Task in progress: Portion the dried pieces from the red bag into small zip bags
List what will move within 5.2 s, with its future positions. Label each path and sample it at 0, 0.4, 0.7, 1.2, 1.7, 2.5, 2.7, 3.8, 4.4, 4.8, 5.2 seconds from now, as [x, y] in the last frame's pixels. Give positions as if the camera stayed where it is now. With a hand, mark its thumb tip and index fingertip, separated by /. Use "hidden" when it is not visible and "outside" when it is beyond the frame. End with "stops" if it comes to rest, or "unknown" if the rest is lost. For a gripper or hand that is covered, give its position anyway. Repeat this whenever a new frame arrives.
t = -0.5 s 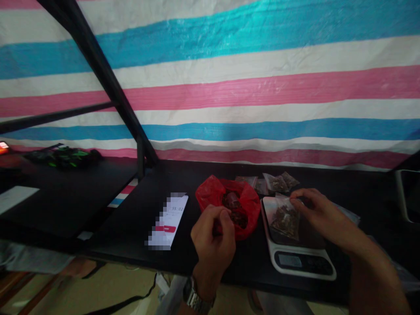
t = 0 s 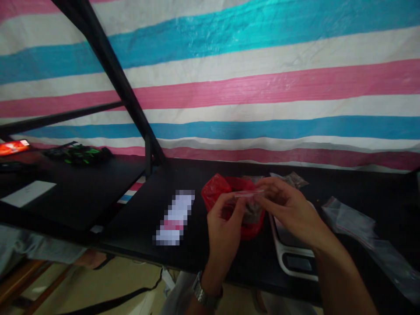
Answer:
small filled zip bag: [251, 208] [246, 210] [237, 206] [226, 206] [233, 200] [236, 203] [231, 204] hidden hidden hidden hidden
small clear zip bag: hidden hidden hidden hidden hidden hidden hidden hidden [341, 215] [370, 283] outside
left hand: [246, 196]/[244, 199] [237, 193]/[237, 199] [230, 191]/[231, 199] [219, 191]/[220, 199] [227, 188]/[230, 190] [231, 194]/[232, 194] [227, 194]/[231, 196] [197, 195]/[203, 184] [218, 207]/[231, 198] outside/[373, 246] [348, 308]/[379, 293]
right hand: [252, 196]/[254, 187] [246, 192]/[254, 182] [240, 189]/[248, 179] [231, 189]/[237, 177] [233, 187]/[238, 178] [232, 191]/[235, 179] [228, 194]/[232, 183] [254, 199]/[242, 198] [350, 230]/[348, 227] [360, 283]/[370, 302] outside

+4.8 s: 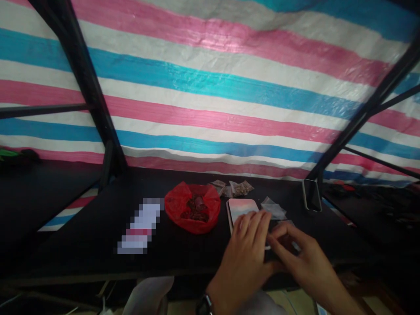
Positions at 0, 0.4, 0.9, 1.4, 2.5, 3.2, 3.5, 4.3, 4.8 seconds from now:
small clear zip bag: [270, 234] [268, 258] [247, 262] [243, 262] [215, 246] [201, 250] [204, 261] [193, 254] [185, 248]
small clear scoop cup: [198, 203] [198, 203] [198, 203] [198, 203] [198, 203] [196, 206] [196, 209] [193, 216] [197, 219]
left hand: [276, 250]/[271, 214] [264, 256]/[276, 240] [250, 261]/[254, 251] [241, 256]/[254, 245] [223, 250]/[221, 235] [207, 250]/[204, 228] [207, 251]/[211, 236] [196, 250]/[199, 237] [192, 241]/[193, 233]
right hand: [266, 235]/[271, 245] [274, 252]/[281, 269] [253, 256]/[257, 272] [239, 255]/[247, 262] [224, 217]/[219, 215] [209, 218]/[203, 222] [211, 228]/[202, 232] [200, 218]/[192, 215] [199, 233]/[194, 229]

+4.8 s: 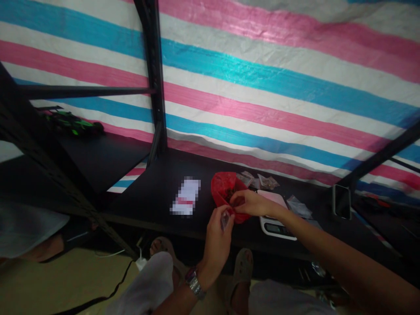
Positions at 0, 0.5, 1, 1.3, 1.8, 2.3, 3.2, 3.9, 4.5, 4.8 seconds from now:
small clear zip bag: [225, 219] [229, 208] [230, 200] [235, 198] [229, 199] [217, 204] [221, 197] [224, 202] [222, 199] [221, 196]
small clear scoop cup: [233, 199] [236, 199] [242, 192] [241, 191] [237, 193] [237, 201] [239, 201] [234, 192] [238, 186] [241, 197]
left hand: [231, 214]/[232, 209] [238, 206]/[232, 195] [241, 196]/[236, 195] [243, 198]/[239, 190] [239, 199]/[234, 190] [225, 202]/[222, 201] [231, 196]/[225, 192] [231, 199]/[228, 195] [229, 197]/[225, 192] [224, 204]/[223, 192]
right hand: [234, 211]/[230, 207] [237, 200]/[234, 199] [245, 194]/[242, 190] [244, 197]/[239, 192] [241, 199]/[234, 191] [246, 203]/[240, 202] [241, 202]/[239, 201] [238, 195]/[237, 192] [241, 194]/[236, 189] [246, 198]/[243, 193]

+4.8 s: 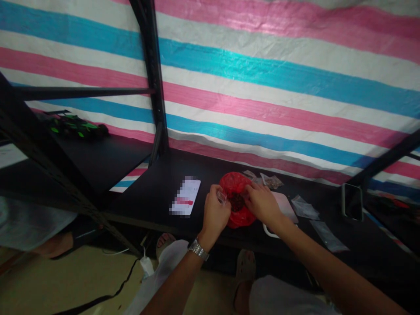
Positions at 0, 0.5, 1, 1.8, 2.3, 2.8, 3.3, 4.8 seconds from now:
small clear zip bag: [221, 196] [219, 196] [214, 196] [212, 205] [210, 201] [216, 192] [224, 194] [230, 196]
small clear scoop cup: [241, 197] [237, 199] [234, 205] [232, 211] [231, 209] [236, 204] [236, 187] [245, 204]
left hand: [224, 204]/[223, 191] [225, 204]/[223, 192] [219, 202]/[217, 191] [218, 209]/[216, 199] [219, 205]/[215, 194] [224, 192]/[219, 185] [230, 193]/[228, 187] [235, 199]/[236, 189]
right hand: [247, 197]/[244, 193] [240, 200]/[237, 198] [239, 206]/[238, 204] [238, 215]/[235, 210] [234, 212]/[232, 211] [237, 206]/[234, 205] [239, 188]/[239, 187] [251, 207]/[247, 204]

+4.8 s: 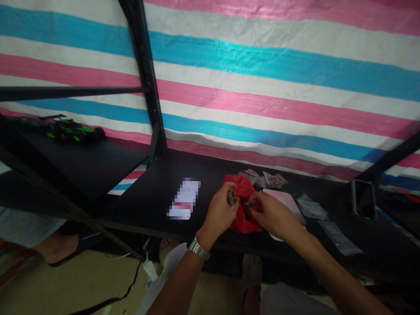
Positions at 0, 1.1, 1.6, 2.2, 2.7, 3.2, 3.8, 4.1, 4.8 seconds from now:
small clear zip bag: [232, 198] [230, 191] [218, 200] [227, 204] [225, 201] [220, 197] stops
left hand: [237, 201]/[238, 190] [240, 188]/[233, 180] [227, 207]/[226, 196] [235, 202]/[229, 203] [228, 207]/[227, 201] [230, 203]/[226, 196] stops
right hand: [254, 209]/[250, 206] [253, 209]/[249, 206] [252, 207]/[249, 205] [253, 203]/[250, 197] [249, 203]/[248, 199] [246, 205]/[244, 202] [245, 204]/[242, 201] [249, 200]/[246, 199] [247, 208]/[246, 204]

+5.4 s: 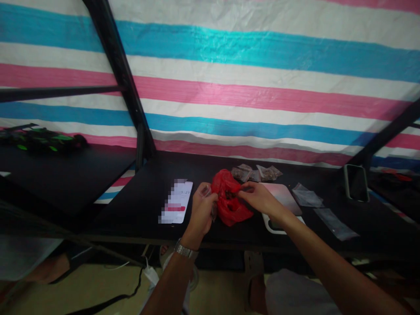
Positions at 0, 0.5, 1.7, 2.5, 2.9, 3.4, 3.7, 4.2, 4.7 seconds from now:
red plastic bag of dried pieces: [230, 198] [223, 193] [223, 193] [224, 195] [230, 192] [237, 189] [240, 188] [235, 183] [235, 183]
small clear zip bag: [206, 192] [203, 192] [205, 205] [199, 203] [202, 202] [207, 199] stops
small clear scoop cup: [234, 194] [232, 188] [227, 204] [224, 197] [222, 203] [226, 199] [228, 195] [228, 184] [212, 189]
left hand: [219, 197]/[212, 192] [212, 193]/[208, 189] [214, 197]/[207, 202] [213, 203]/[205, 198] [213, 203]/[207, 198] [220, 198]/[212, 195] [222, 199]/[215, 196] [220, 192]/[214, 195] [222, 191]/[217, 192]
right hand: [236, 192]/[235, 190] [235, 185]/[233, 185] [232, 211]/[223, 205] [231, 200]/[227, 197] [228, 205]/[227, 203] [230, 199]/[230, 199] [230, 193]/[231, 192] [232, 180]/[233, 182] [221, 196]/[214, 189]

